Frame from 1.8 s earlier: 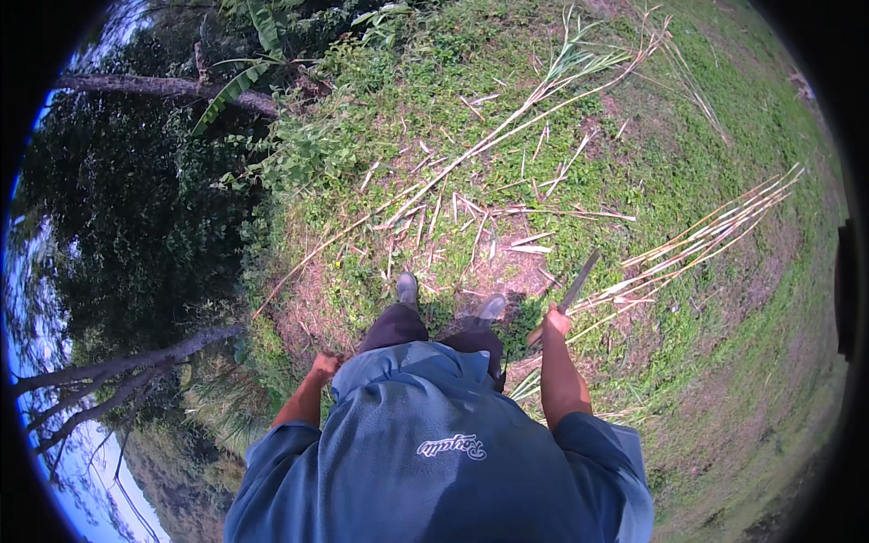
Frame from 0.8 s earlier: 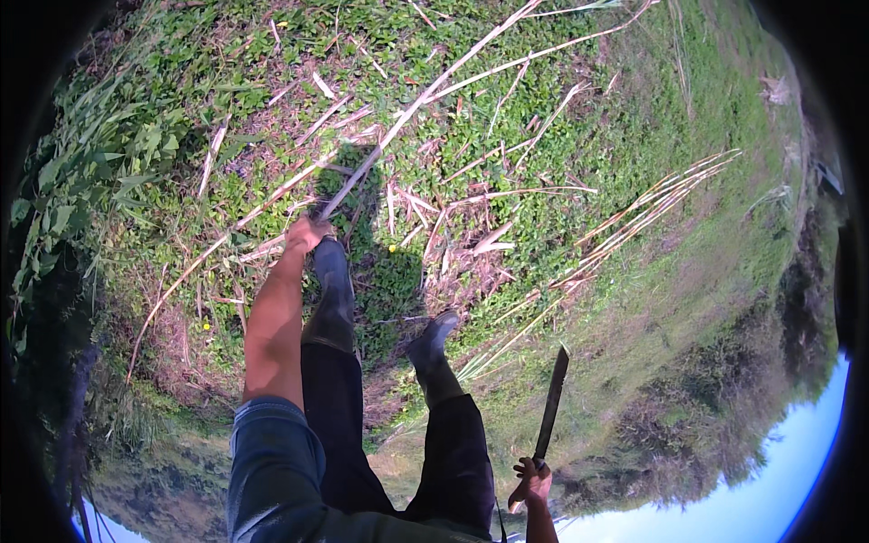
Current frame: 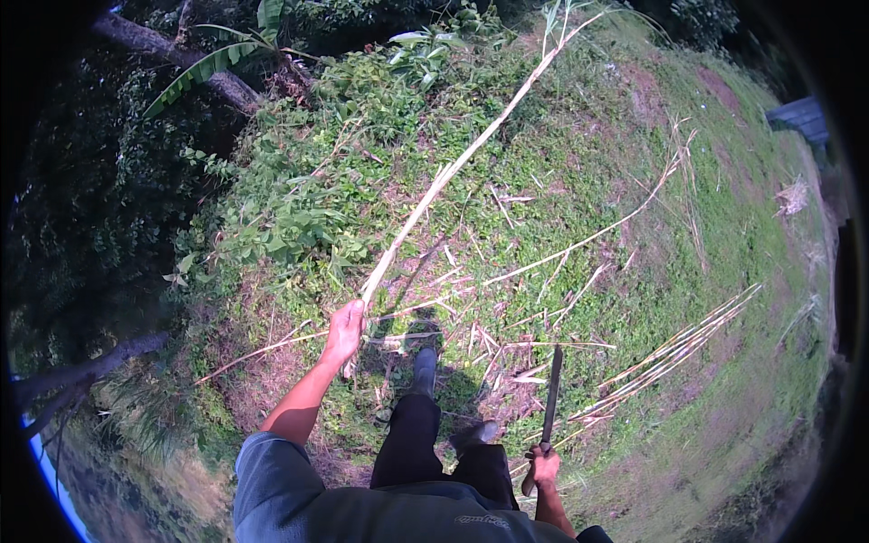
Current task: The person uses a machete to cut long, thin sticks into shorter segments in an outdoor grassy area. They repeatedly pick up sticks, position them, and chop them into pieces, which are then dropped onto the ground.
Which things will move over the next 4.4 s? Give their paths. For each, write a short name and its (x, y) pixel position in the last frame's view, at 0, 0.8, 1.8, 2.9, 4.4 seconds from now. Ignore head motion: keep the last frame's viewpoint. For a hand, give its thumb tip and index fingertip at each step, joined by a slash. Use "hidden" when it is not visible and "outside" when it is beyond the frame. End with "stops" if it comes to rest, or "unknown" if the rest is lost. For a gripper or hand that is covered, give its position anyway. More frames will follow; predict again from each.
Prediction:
machete with wooden handle: (550, 407) (557, 426) (600, 414) (563, 439) (654, 326)
cane stalk with green leaves: (455, 166) (333, 140) (192, 39) hidden hidden
long bare cane stalk: (489, 281) (489, 281) (489, 281) (454, 300) (349, 533)
left hand: (363, 303)/(372, 314) (327, 347)/(353, 356) (151, 132)/(123, 130) (414, 316)/(406, 315) (276, 527)/outside
right hand: (534, 447)/(536, 447) (533, 473)/(538, 474) (555, 469)/(559, 461) (541, 469)/(541, 476) (612, 328)/(604, 321)

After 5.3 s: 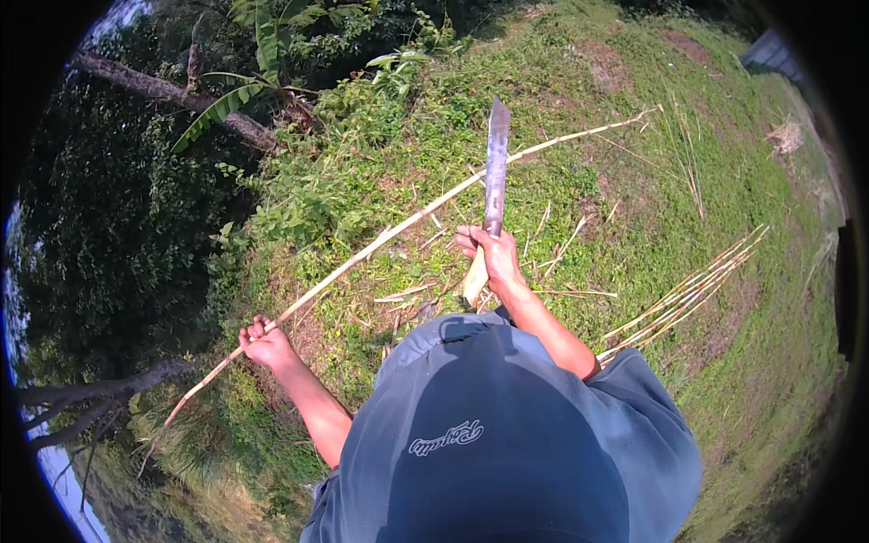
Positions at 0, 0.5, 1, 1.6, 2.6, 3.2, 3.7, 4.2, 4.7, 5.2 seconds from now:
machete with wooden handle: (496, 190) (600, 189) (115, 33) (596, 326) (545, 197) (611, 192) (631, 263) (640, 320) (749, 349) hidden
long bare cane stalk: (401, 227) (425, 187) (406, 134) (401, 167) (436, 261) (456, 277) (474, 308) (568, 292) (575, 323) (608, 315)
left hand: (246, 335)/(253, 333) (254, 302)/(265, 302) (293, 252)/(293, 255) (288, 264)/(289, 260) (331, 298)/(342, 304) (333, 308)/(331, 315) (334, 354)/(330, 359) (518, 333)/(522, 330) (415, 369)/(408, 369) (387, 387)/(376, 393)
right hand: (477, 230)/(475, 228) (587, 249)/(595, 250) outside (564, 344)/(562, 350) (506, 226)/(496, 226) (586, 210)/(575, 198) unknown

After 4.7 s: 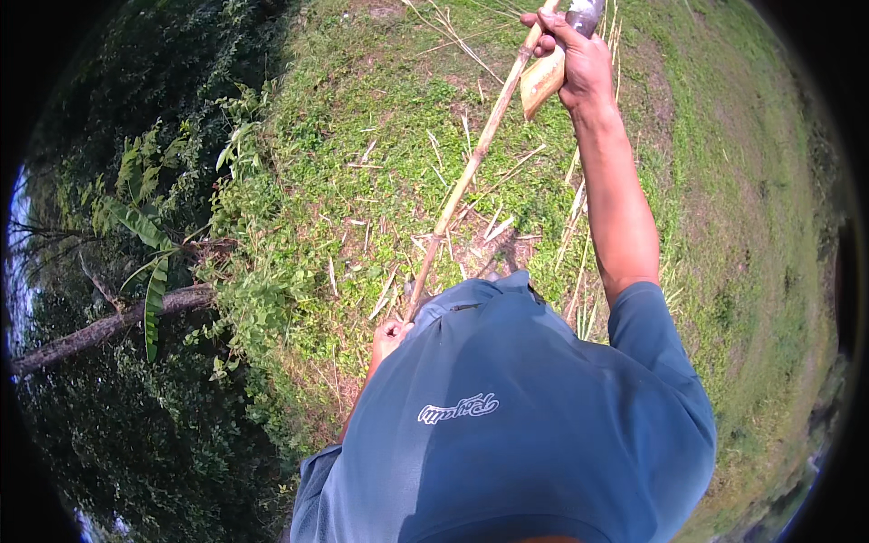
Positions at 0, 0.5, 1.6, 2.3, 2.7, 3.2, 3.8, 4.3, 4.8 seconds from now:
machete with wooden handle: (580, 20) hidden (604, 219) (622, 363) (644, 322) (668, 199) (563, 283) (584, 241) (589, 121)
long bare cane stalk: (468, 170) (485, 136) (563, 70) (629, 119) (675, 152) (611, 157) stops
left hand: (410, 327)/(405, 332) (410, 363)/(407, 375) unknown

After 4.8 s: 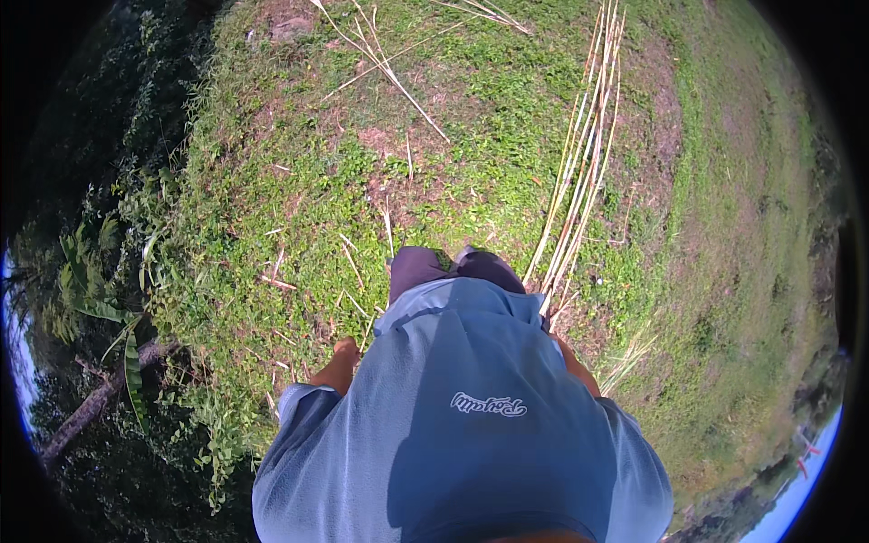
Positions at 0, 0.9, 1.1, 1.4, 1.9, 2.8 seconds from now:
machete with wooden handle: (549, 285) (561, 41) (536, 24) (509, 15) outside outside
bunch of branching dry cane tops: (387, 71) (387, 71) (387, 71) (387, 71) (378, 69) (149, 47)
bunch of thin cane sticks: (489, 14) (489, 14) (489, 14) (489, 14) outside outside
left hand: (355, 345)/(349, 346) (403, 82)/(402, 81) (404, 78)/(401, 81) (385, 81)/(357, 84) (381, 74)/(373, 78) (151, 67)/(165, 63)
right hand: (541, 335)/(539, 340) (565, 52)/(569, 55) (542, 32)/(543, 32) (523, 28)/(521, 27) (508, 12)/(512, 13) outside

